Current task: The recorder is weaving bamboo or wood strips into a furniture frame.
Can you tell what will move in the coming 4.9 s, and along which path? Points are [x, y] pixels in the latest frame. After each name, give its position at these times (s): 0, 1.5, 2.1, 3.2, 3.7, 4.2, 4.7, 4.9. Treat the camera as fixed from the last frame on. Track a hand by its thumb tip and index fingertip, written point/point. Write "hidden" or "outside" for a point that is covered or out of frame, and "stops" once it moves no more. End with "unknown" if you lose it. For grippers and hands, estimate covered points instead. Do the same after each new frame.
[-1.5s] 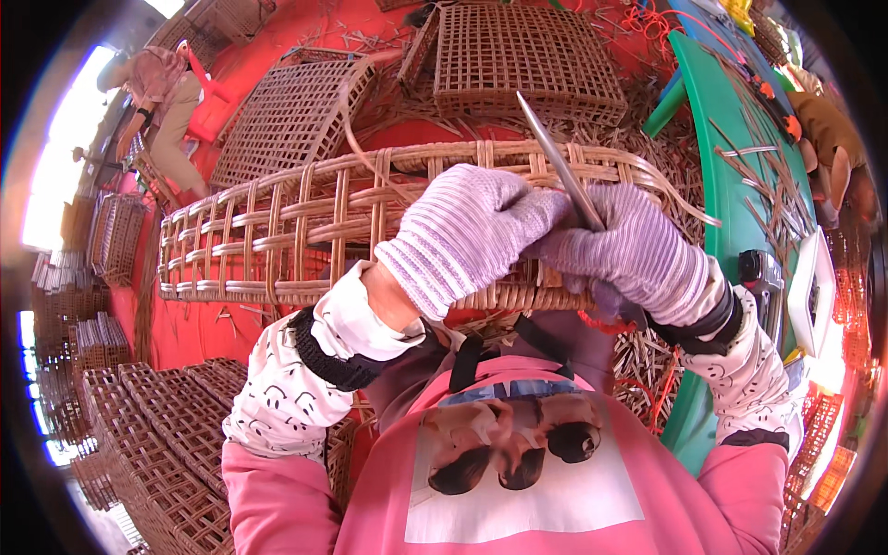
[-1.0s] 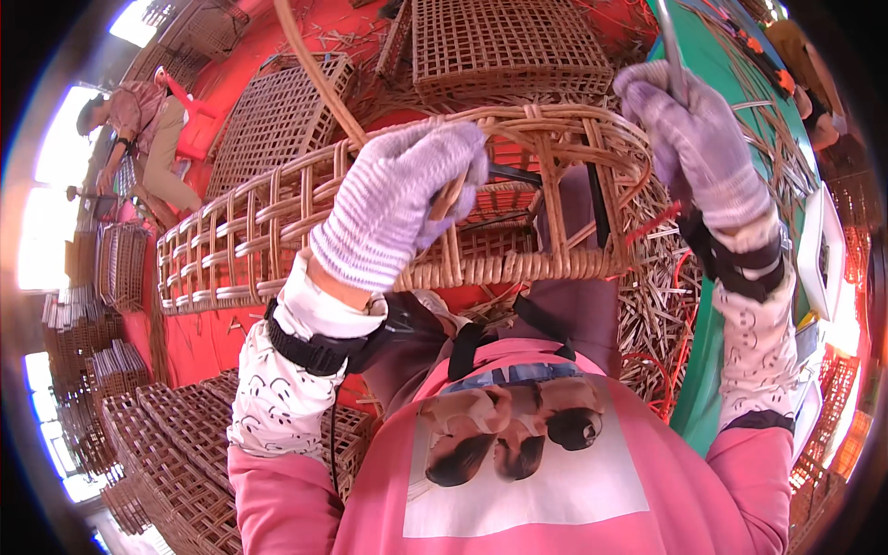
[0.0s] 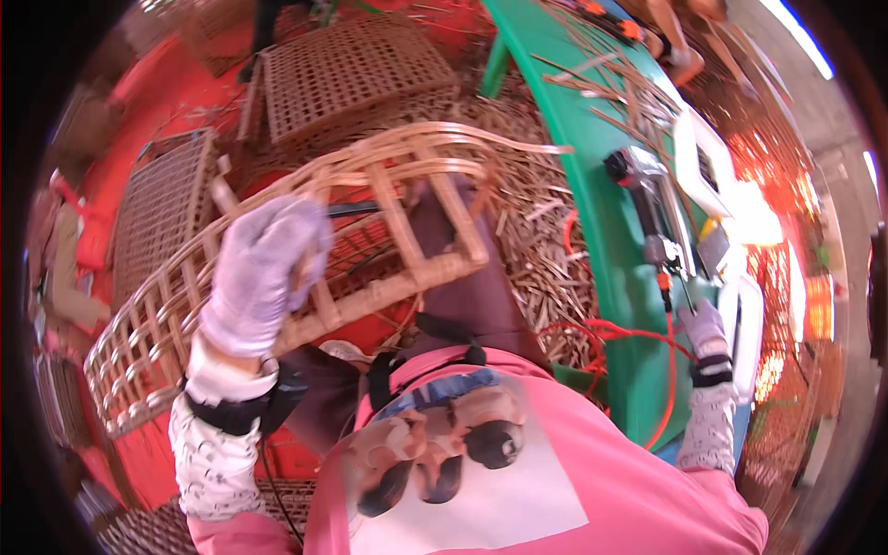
woven wicker lattice frame: [298, 250] [266, 339] [257, 343] [265, 345] [252, 357] [249, 377] [259, 354] [262, 351]
long doubled wicker strip: [225, 191] [314, 213] [285, 312] [288, 290] [278, 338] [246, 309] [238, 299] [237, 293]
left hand: [310, 201]/[320, 247] [416, 398]/[413, 394] [398, 381]/[410, 365] [387, 400]/[400, 389] [388, 378]/[399, 390] [340, 314]/[311, 283] [317, 239]/[302, 241] [323, 239]/[310, 240]
right hand: [683, 304]/[697, 304] [333, 233]/[328, 229] [330, 276]/[328, 278] [298, 296]/[331, 280] [401, 359]/[362, 356] [341, 309]/[334, 307] [353, 208]/[388, 242] [386, 228]/[420, 266]

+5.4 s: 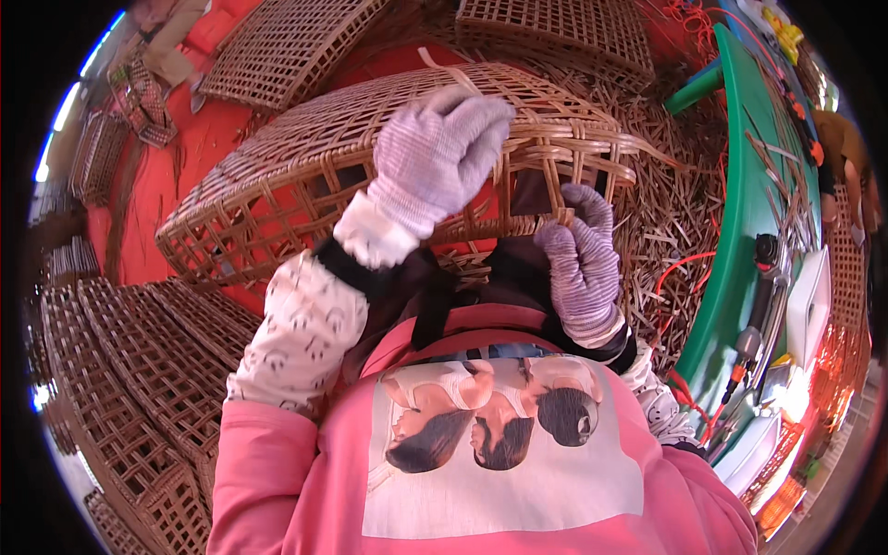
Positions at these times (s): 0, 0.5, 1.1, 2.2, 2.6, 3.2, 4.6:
woven wicker lattice frame: [375, 166] [414, 169] [374, 157] [389, 18] [434, 12] [475, 31] [400, 25]
metal weaving awl with red cord: hidden hidden hidden hidden hidden [719, 439] [586, 30]
long doubled wicker strip: [461, 79] [517, 152] [641, 178] outside [694, 75] [610, 119] outside
left hand: [503, 126]/[505, 114] [552, 189]/[544, 196] [537, 159]/[518, 165] [541, 20]/[531, 25] [539, 20]/[515, 26] [477, 5]/[467, 8] [554, 38]/[536, 45]
right hand: [551, 224]/[543, 222] [564, 260]/[573, 232] [542, 238]/[539, 203] [687, 271]/[696, 261] [673, 300]/[682, 291] [707, 445]/[707, 449] [575, 64]/[605, 57]

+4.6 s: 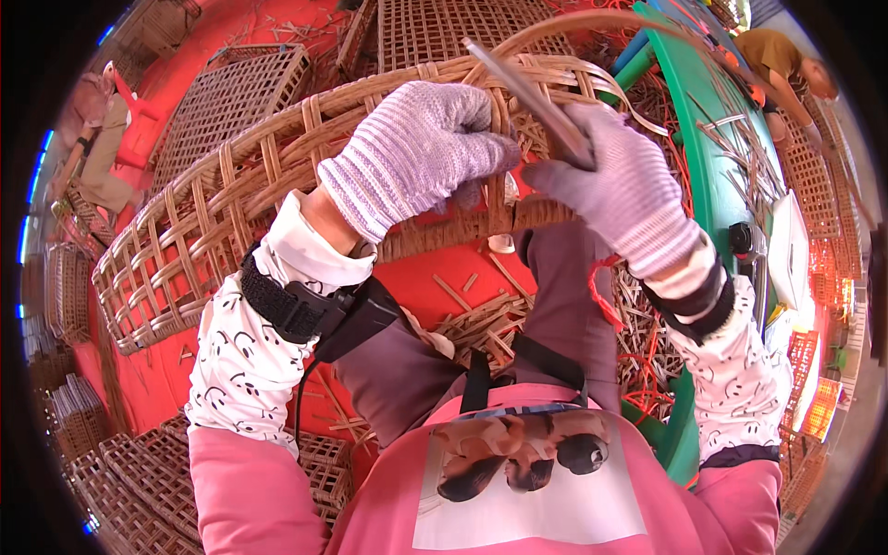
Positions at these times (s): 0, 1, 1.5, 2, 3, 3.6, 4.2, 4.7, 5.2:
woven wicker lattice frame: [333, 173] [350, 185] [353, 190] [368, 181] [381, 162] [352, 152] [333, 154] [334, 162] [320, 166]
metal weaving awl with red cord: [541, 111] [625, 146] [648, 207] [670, 176] [648, 148] [584, 303] [552, 260] [560, 247] [562, 242]
long doubled wicker strip: [569, 24] [506, 61] [494, 75] [485, 70] [466, 52] [463, 29] [460, 26] [470, 33] [459, 34]
left hand: [517, 153]/[497, 161] [530, 186]/[519, 182] [527, 186]/[514, 180] [526, 175]/[514, 167] [511, 146]/[500, 147] [506, 118]/[489, 119] [509, 111]/[489, 114] [524, 119]/[491, 132] [518, 113]/[479, 131]
right hand: [540, 165]/[567, 136] [587, 213]/[591, 180] [590, 248]/[608, 230] [605, 230]/[595, 220] [590, 203]/[589, 202] [579, 356]/[559, 341] [550, 317]/[535, 309] [563, 298]/[547, 295] [569, 290]/[556, 293]

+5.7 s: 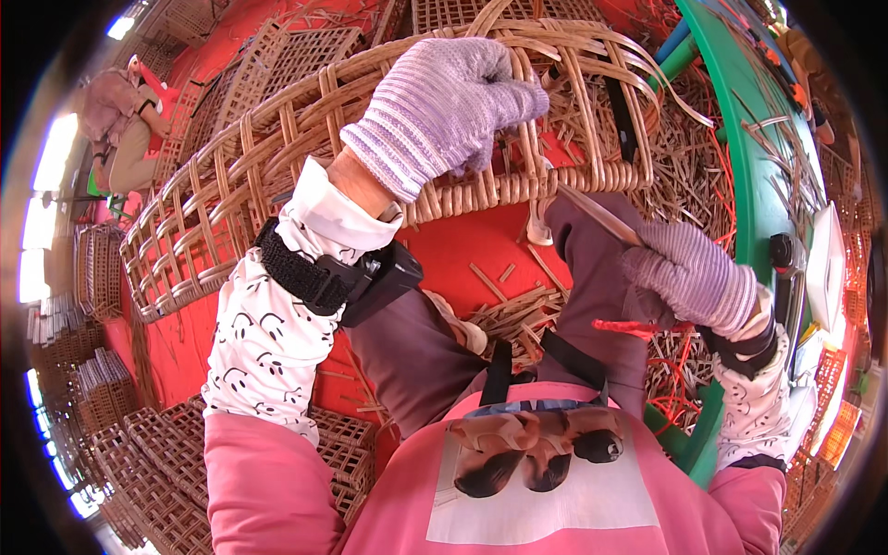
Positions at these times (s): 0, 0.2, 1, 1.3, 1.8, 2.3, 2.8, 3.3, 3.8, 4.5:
woven wicker lattice frame: [347, 146] [343, 150] [344, 144] [340, 152] [345, 150] [336, 150] [345, 136] [357, 140] [365, 143] [362, 146]
metal weaving awl with red cord: [606, 219] [606, 209] [572, 208] [569, 208] [573, 217] [561, 215] [632, 203] [559, 110] [603, 89] [627, 125]
left hand: [543, 99]/[516, 114] [542, 97]/[514, 114] [531, 84]/[503, 104] [531, 105]/[510, 109] [547, 121]/[524, 124] [538, 112]/[505, 122] [522, 110]/[488, 121] [539, 130]/[512, 143] [534, 138]/[505, 152] [542, 120]/[514, 136]
right hand: [623, 261]/[623, 273] [628, 234]/[631, 225] [553, 239]/[569, 245] [545, 241]/[552, 246] [556, 246]/[576, 260] [543, 246]/[559, 257] [648, 233]/[645, 217] [562, 154]/[600, 142] [582, 153]/[603, 157] [602, 195]/[613, 187]

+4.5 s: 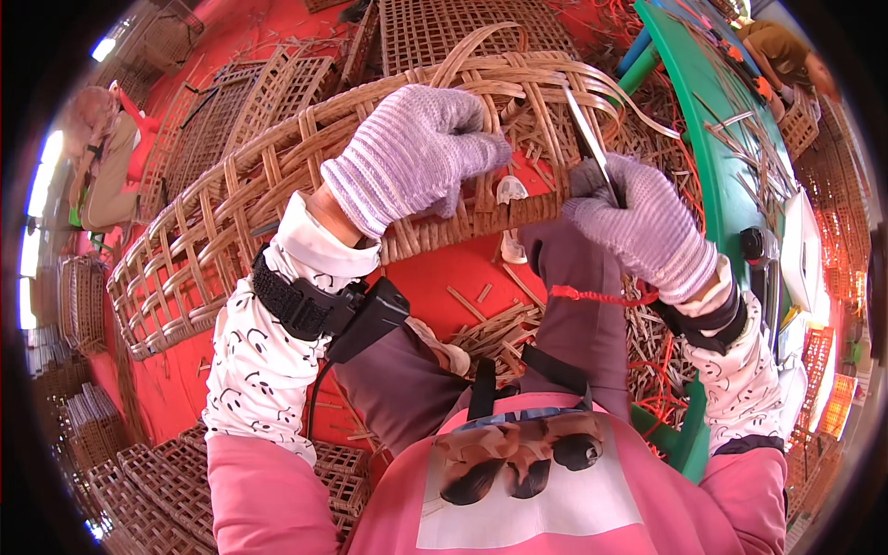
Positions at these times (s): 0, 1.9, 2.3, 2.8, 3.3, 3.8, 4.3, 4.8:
woven wicker lattice frame: [340, 180] [304, 214] [290, 235] [265, 258] [268, 260] [270, 256] [264, 247] [271, 233]
metal weaving awl with red cord: [592, 143] [573, 169] [645, 137] [371, 216] [400, 235] [400, 243] [401, 232] [407, 204]
left hand: [510, 146]/[484, 163] [451, 215]/[441, 212] [431, 253]/[420, 258] [425, 308]/[416, 293] [345, 274]/[338, 265] [369, 273]/[357, 261] [391, 292]/[365, 263] [385, 276]/[370, 244]
right hand: [571, 213]/[581, 203] [557, 238]/[569, 261] [602, 227]/[618, 236] [449, 238]/[436, 228] [481, 247]/[469, 234] [475, 251]/[466, 240] [475, 243]/[470, 233] [471, 227]/[469, 217]

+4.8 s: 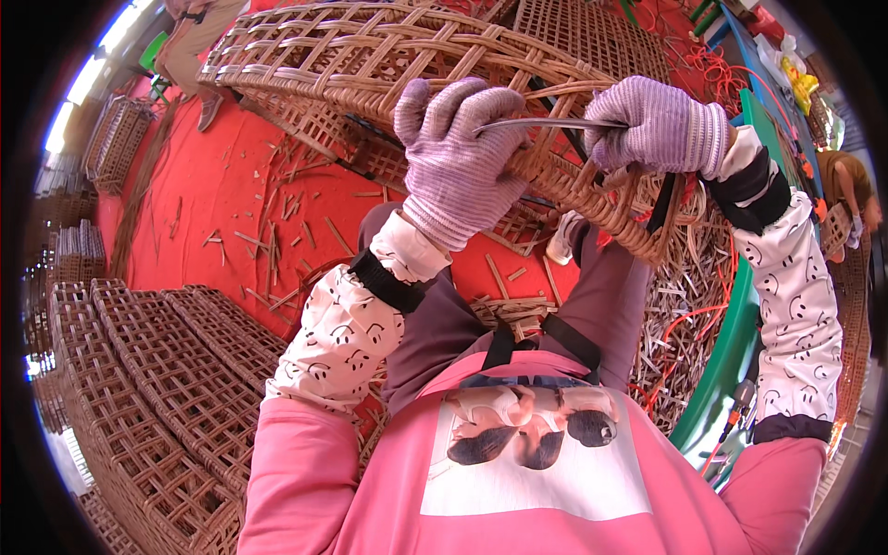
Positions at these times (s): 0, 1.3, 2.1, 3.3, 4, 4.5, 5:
woven wicker lattice frame: [437, 83] [452, 84] [484, 93] [393, 86] [344, 95] [330, 89] [325, 94]
metal weaving awl with red cord: [558, 123] [558, 108] [725, 186] [539, 125] [443, 80] [362, 77] [302, 65]
left hand: [509, 168]/[524, 131] [560, 192]/[564, 159] [569, 199]/[563, 193] [605, 224]/[595, 211] [623, 222]/[604, 218] [537, 204]/[559, 213] [541, 203]/[562, 173]
right hand: [599, 161]/[597, 157] [596, 152]/[594, 146] [692, 214]/[683, 210] [585, 147]/[559, 135] [474, 90]/[467, 91] [387, 80]/[384, 81] [327, 69]/[323, 70]

